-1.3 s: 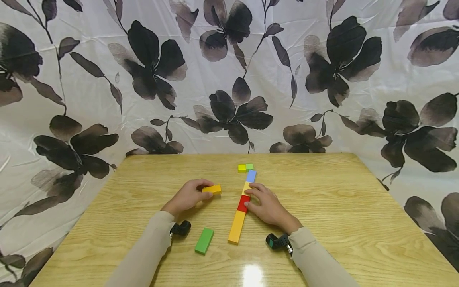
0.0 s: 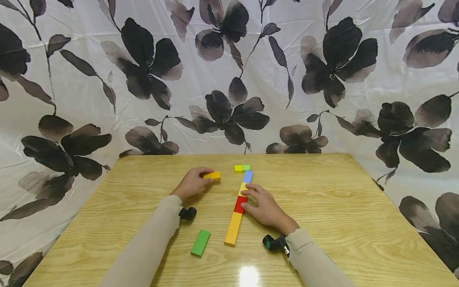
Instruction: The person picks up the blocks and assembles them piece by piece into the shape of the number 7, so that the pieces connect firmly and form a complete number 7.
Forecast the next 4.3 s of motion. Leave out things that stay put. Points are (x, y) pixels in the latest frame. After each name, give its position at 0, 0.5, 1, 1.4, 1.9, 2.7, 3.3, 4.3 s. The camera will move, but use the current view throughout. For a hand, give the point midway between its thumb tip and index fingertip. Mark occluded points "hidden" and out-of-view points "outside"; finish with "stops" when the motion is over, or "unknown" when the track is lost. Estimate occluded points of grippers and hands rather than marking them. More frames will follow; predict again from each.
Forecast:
short orange rectangular block: (212, 175) (215, 174) (220, 172) (223, 171) (224, 170) (225, 169) stops
left hand: (207, 174) (210, 173) (215, 171) (217, 169) (219, 169) stops

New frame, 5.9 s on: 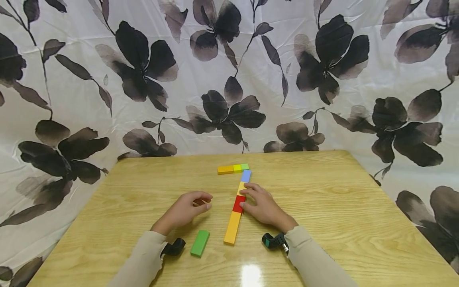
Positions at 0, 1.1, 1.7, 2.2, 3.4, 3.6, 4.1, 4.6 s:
left hand: (206, 200) (200, 213) (199, 223) (200, 227) (201, 229) (203, 234) (202, 234) (202, 226)

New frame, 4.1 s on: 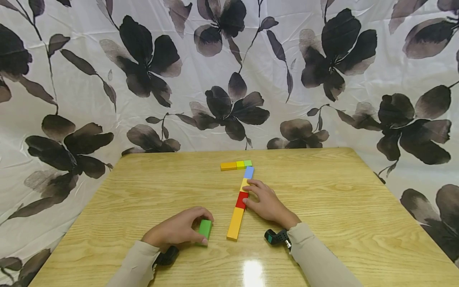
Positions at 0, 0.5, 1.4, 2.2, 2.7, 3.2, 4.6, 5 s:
green rectangular block: (204, 231) (203, 231) (202, 217) (209, 203) (211, 187) (212, 180) (213, 170) (210, 169)
left hand: (206, 230) (206, 222) (201, 209) (206, 198) (208, 187) (209, 179) (209, 170) (206, 167)

